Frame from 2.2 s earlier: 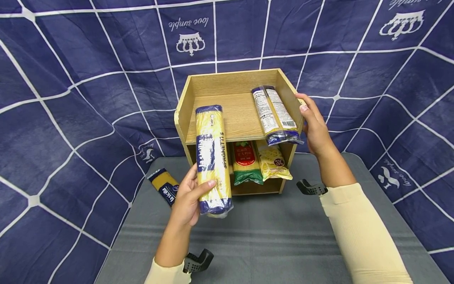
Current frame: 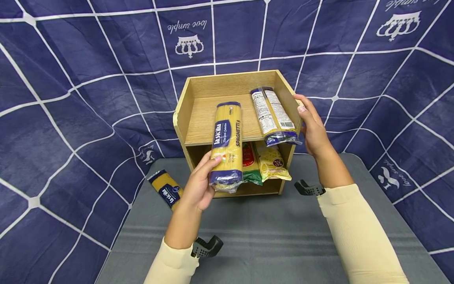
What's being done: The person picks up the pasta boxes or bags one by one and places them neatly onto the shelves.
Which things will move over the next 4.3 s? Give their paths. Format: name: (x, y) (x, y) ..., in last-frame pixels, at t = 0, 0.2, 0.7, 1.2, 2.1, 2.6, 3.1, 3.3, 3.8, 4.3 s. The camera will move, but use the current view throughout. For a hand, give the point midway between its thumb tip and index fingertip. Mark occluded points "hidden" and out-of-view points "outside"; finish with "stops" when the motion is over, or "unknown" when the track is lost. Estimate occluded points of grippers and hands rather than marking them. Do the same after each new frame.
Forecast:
yellow La Sicilia spaghetti pack with blue ends: (228, 144) (228, 145) (228, 144) (232, 137) (235, 133) (236, 132) (240, 127) (241, 125) (244, 120) (245, 117)
left hand: (218, 153) (216, 155) (214, 166) (222, 156) (232, 163) (236, 163) (240, 155) (242, 151) (246, 144) (249, 139)

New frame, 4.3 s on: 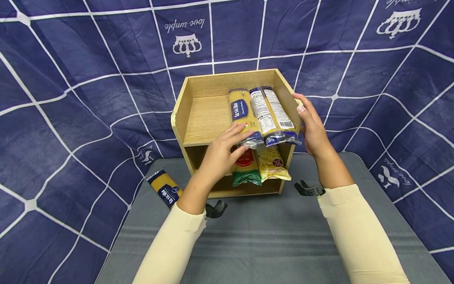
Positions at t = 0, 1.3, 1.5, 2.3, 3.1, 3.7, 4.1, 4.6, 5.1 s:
left hand: (248, 139) (211, 157) (194, 164) (175, 183) (165, 198) (164, 206) (167, 206) (169, 209) (166, 210)

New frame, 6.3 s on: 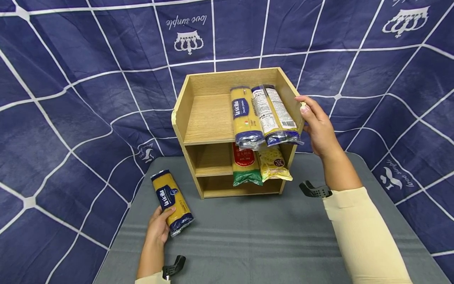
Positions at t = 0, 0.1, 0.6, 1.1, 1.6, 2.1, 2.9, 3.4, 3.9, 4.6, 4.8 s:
La Sicilia spaghetti pack with navy ends and round badge: (172, 201) (171, 200) (164, 189) (159, 184) (157, 181) (155, 177) (156, 171) (169, 167) (187, 169) (203, 167) (205, 166)
left hand: (168, 208) (167, 207) (161, 198) (156, 193) (155, 191) (154, 189) (156, 187) (168, 187) (185, 188) (197, 182) (199, 179)

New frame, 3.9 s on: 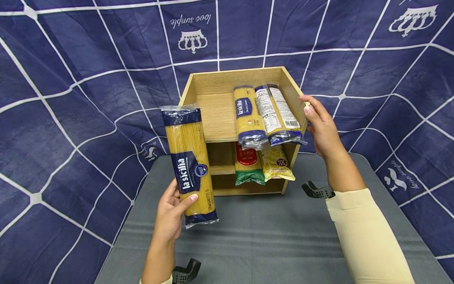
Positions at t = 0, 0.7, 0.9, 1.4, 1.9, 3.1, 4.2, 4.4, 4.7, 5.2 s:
La Sicilia spaghetti pack with navy ends and round badge: (190, 167) (206, 165) (208, 164) (212, 161) (214, 155) (221, 137) (222, 134) (222, 133) (223, 129) (223, 122)
left hand: (188, 186) (200, 180) (202, 178) (205, 171) (205, 161) (205, 147) (215, 170) (215, 169) (215, 163) (217, 151)

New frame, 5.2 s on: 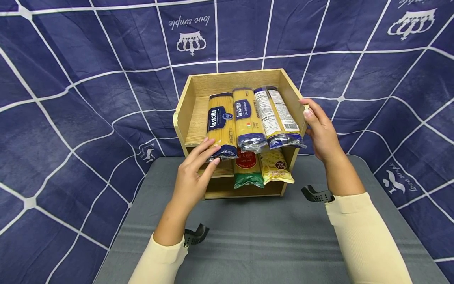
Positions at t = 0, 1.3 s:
left hand: (216, 154) (217, 144)

